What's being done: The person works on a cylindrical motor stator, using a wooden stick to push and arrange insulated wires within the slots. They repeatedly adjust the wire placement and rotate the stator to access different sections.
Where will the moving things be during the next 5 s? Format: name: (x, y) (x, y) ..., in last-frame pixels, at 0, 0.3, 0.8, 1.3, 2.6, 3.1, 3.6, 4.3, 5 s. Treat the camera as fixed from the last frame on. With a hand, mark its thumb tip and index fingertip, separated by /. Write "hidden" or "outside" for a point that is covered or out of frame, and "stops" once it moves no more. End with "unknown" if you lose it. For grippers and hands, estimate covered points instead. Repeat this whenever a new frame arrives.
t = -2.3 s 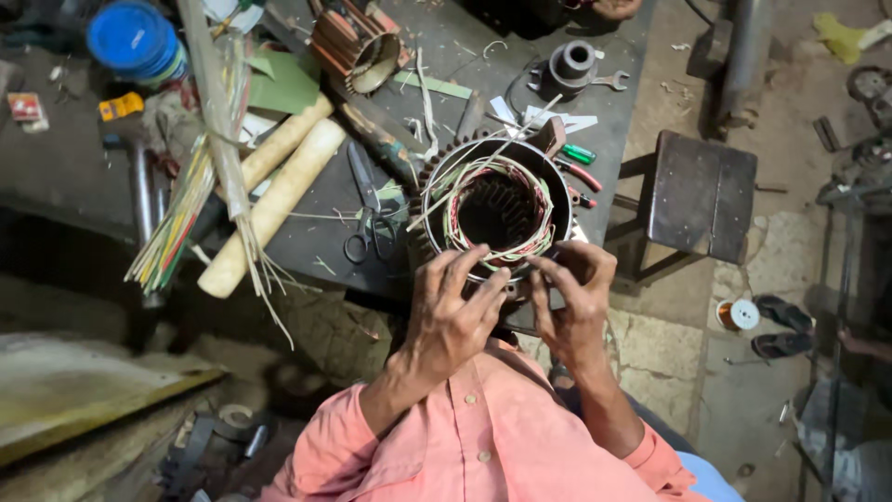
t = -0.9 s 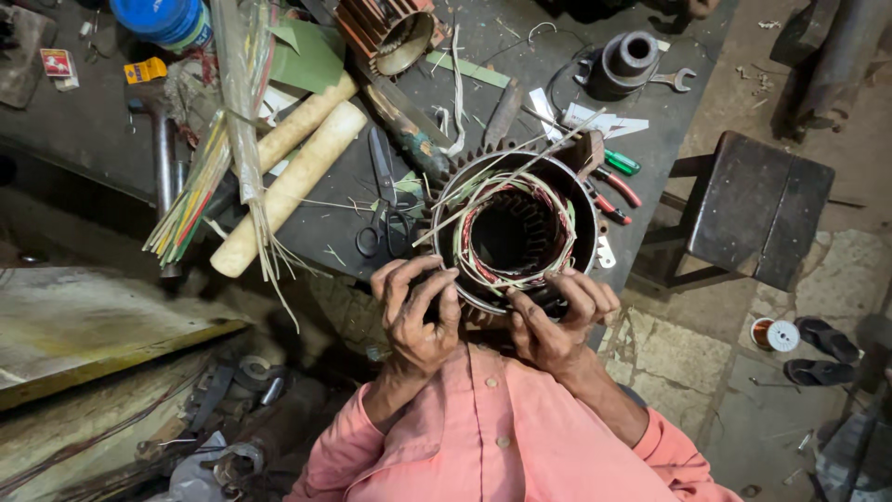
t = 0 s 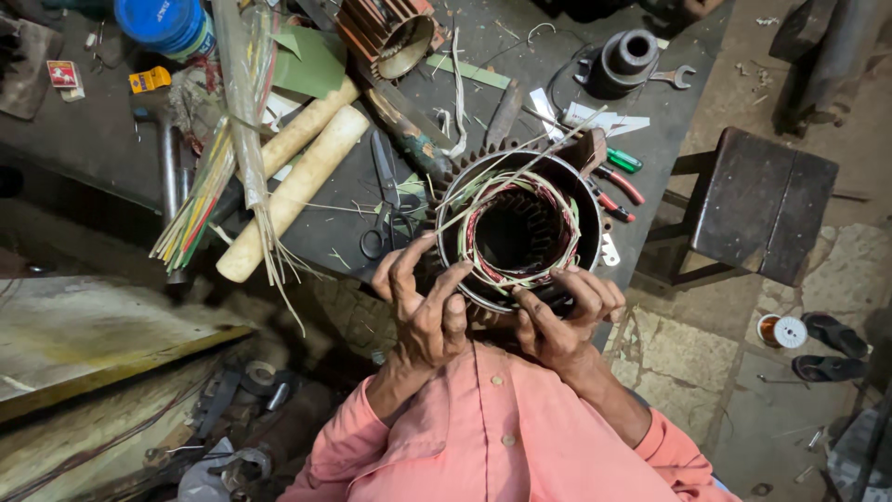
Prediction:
left hand: (456, 296)/(464, 257) (459, 295)/(464, 255) (464, 291)/(465, 251) (462, 283)/(464, 249) (532, 178)/(528, 165) (518, 180)/(521, 163) (533, 156)/(536, 141) (545, 93)/(543, 38) (510, 89)/(504, 24)
right hand: (519, 310)/(517, 292) (518, 311)/(517, 294) (513, 312)/(514, 298) (517, 310)/(515, 297) (512, 307)/(513, 291) (536, 297)/(544, 278) (523, 311)/(531, 273) (527, 320)/(534, 282) (598, 173)/(594, 138)

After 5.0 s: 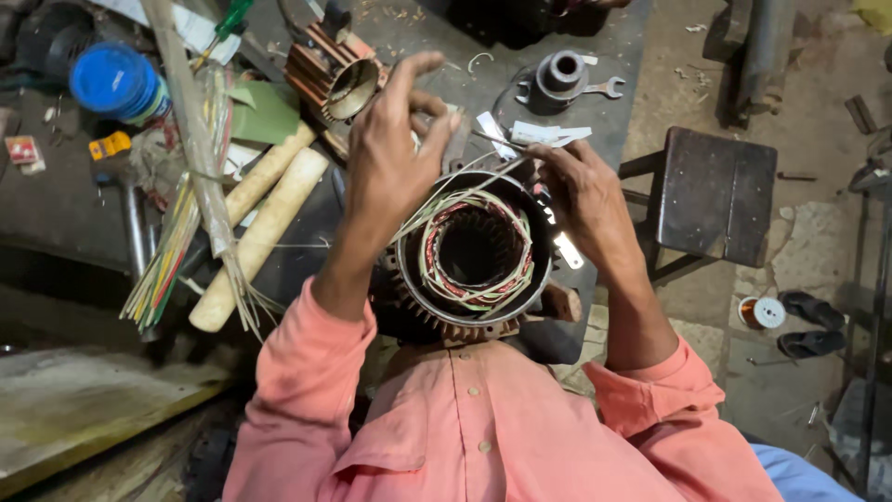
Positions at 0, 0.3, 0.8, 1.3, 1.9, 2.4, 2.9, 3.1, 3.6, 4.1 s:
finned motor stator with wire windings: (474, 251) (469, 247) (467, 244) (465, 245) (467, 246) (470, 245) (471, 243) (472, 242) (458, 241) (456, 244)
left hand: (449, 116)/(432, 59) (382, 228)/(360, 184) (358, 309)/(352, 296) (396, 309)/(380, 286) (393, 305)/(384, 292) (385, 308)/(379, 303) (391, 309)/(386, 309) (352, 283)/(357, 272) (351, 221)/(345, 194) (351, 230)/(340, 200)
right hand: (547, 180)/(536, 148) (536, 175)/(531, 157) (537, 169)/(528, 157) (536, 171)/(527, 160) (541, 176)/(532, 162) (537, 177)/(531, 164) (540, 172)/(532, 161) (539, 173)/(531, 161) (547, 198)/(545, 174) (514, 268)/(522, 254)

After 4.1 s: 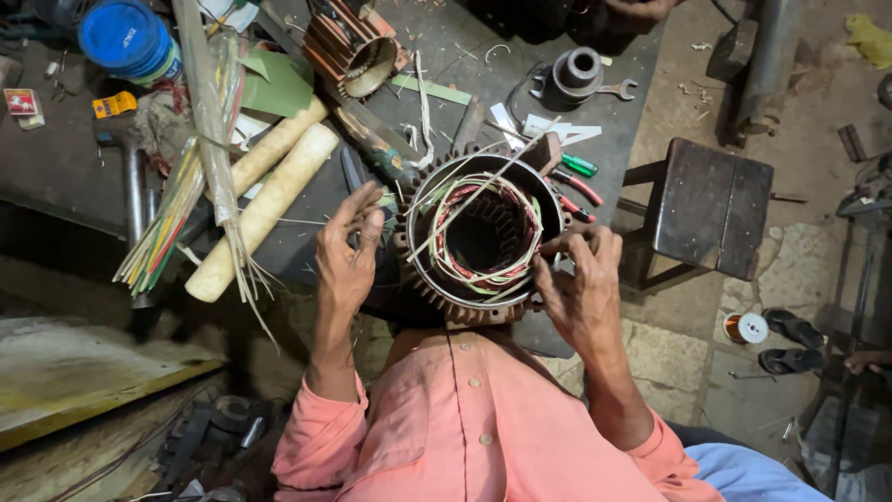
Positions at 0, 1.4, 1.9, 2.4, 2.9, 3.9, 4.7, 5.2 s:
left hand: (379, 209)/(369, 180) (509, 321)/(517, 281) (413, 324)/(403, 291) (370, 311)/(354, 285) (523, 336)/(535, 301) (514, 309)/(520, 263) (524, 316)/(521, 278) (534, 322)/(526, 282)
right hand: (537, 261)/(547, 248) (527, 279)/(535, 270) (541, 280)/(554, 274) (535, 279)/(548, 272) (528, 277)/(545, 272) (526, 263)/(540, 260) (533, 280)/(545, 274) (542, 285)/(550, 273)

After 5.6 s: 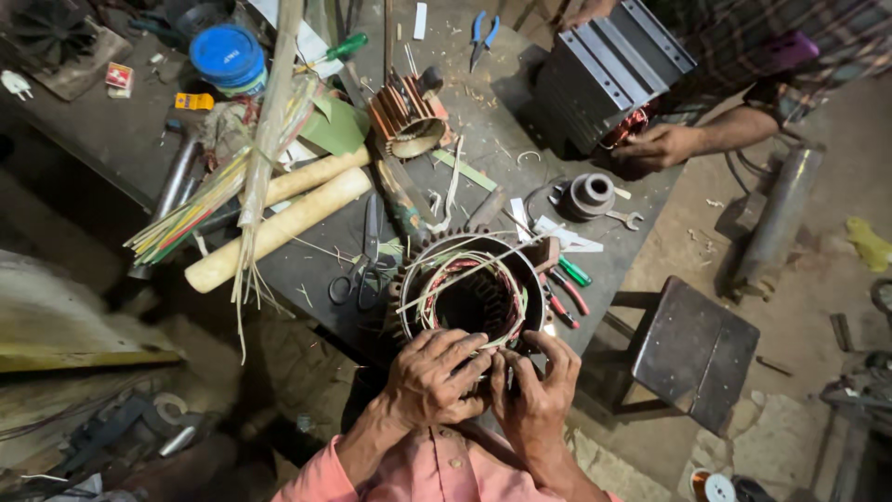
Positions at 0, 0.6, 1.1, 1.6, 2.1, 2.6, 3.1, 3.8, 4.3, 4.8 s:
finned motor stator with wire windings: (471, 298) (472, 301) (475, 304) (475, 307) (478, 305) (490, 308) stops
left hand: (484, 391)/(487, 349) (486, 393)/(488, 350) (484, 394)/(486, 342) (486, 393)/(487, 343) (495, 385)/(491, 333) (474, 389)/(471, 352) (473, 393)/(467, 350) (451, 384)/(445, 344) (450, 345)/(436, 307) (488, 299)/(488, 253)
right hand: (502, 356)/(507, 349) (502, 358)/(508, 350) (502, 361)/(509, 344) (503, 365)/(507, 343) (516, 360)/(519, 339) (513, 385)/(510, 358) (510, 382)/(505, 361) (486, 388)/(482, 361) stops

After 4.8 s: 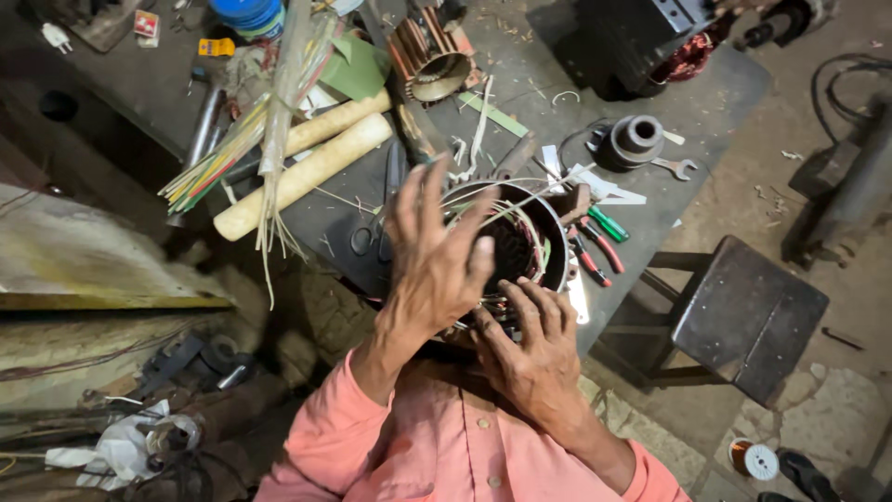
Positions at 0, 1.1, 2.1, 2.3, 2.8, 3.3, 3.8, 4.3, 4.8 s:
left hand: (485, 243)/(488, 194) (470, 323)/(467, 300) (472, 318)/(466, 302) (472, 317)/(465, 302) (428, 303)/(408, 263) (436, 249)/(420, 207) (433, 251)/(424, 210) stops
right hand: (480, 334)/(480, 307) (494, 322)/(497, 295) (561, 253)/(561, 216) (560, 255)/(557, 218) (562, 254)/(556, 218) (565, 278)/(559, 251) (543, 310)/(537, 299) stops

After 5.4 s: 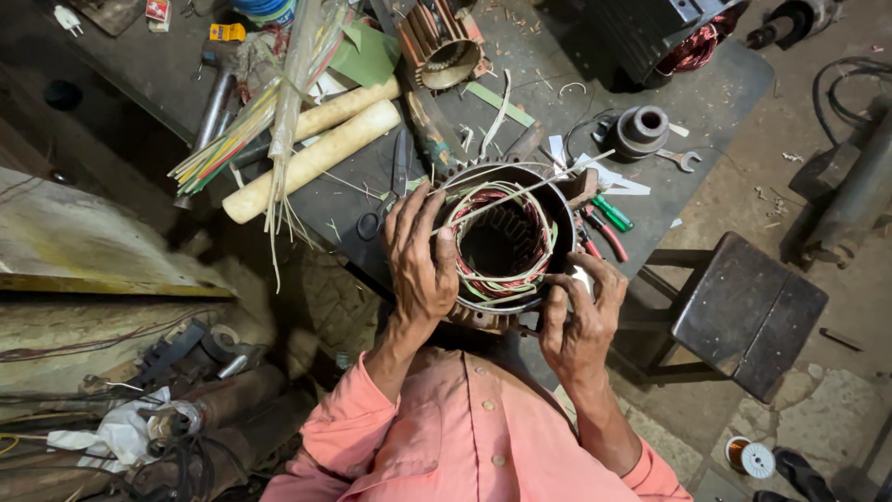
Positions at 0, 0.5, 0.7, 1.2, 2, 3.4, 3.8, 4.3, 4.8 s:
left hand: (445, 228)/(438, 191) (444, 227)/(437, 190) (445, 226)/(436, 190) (444, 226)/(435, 191) (445, 226)/(437, 192) (490, 281)/(480, 274) stops

